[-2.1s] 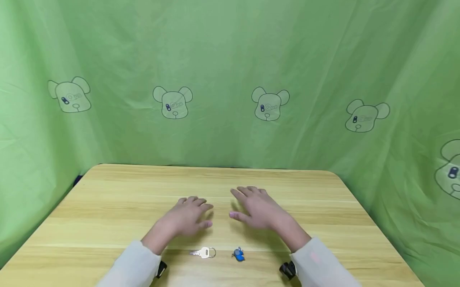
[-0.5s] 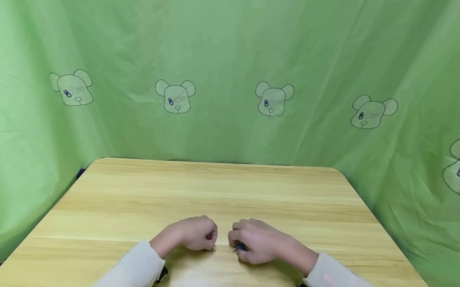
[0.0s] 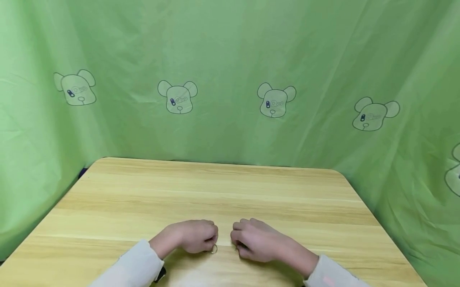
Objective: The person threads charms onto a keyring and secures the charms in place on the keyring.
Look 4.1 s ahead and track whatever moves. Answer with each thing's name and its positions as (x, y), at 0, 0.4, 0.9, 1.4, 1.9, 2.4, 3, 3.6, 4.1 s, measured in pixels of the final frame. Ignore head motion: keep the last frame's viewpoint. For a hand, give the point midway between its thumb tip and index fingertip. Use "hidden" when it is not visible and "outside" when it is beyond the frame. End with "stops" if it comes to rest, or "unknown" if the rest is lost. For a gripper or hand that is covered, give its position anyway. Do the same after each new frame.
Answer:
silver key on a keyring: (212, 250) (206, 248) (210, 237) (206, 215) (214, 206) (221, 201) (230, 197) stops
small blue charm: (241, 240) (241, 234) (241, 226) (239, 209) (235, 205) (234, 206) (241, 200) stops
left hand: (224, 243) (225, 235) (225, 224) (219, 207) (225, 197) (233, 194) (240, 192) stops
right hand: (252, 245) (248, 240) (244, 227) (241, 211) (238, 203) (240, 198) (248, 191) stops

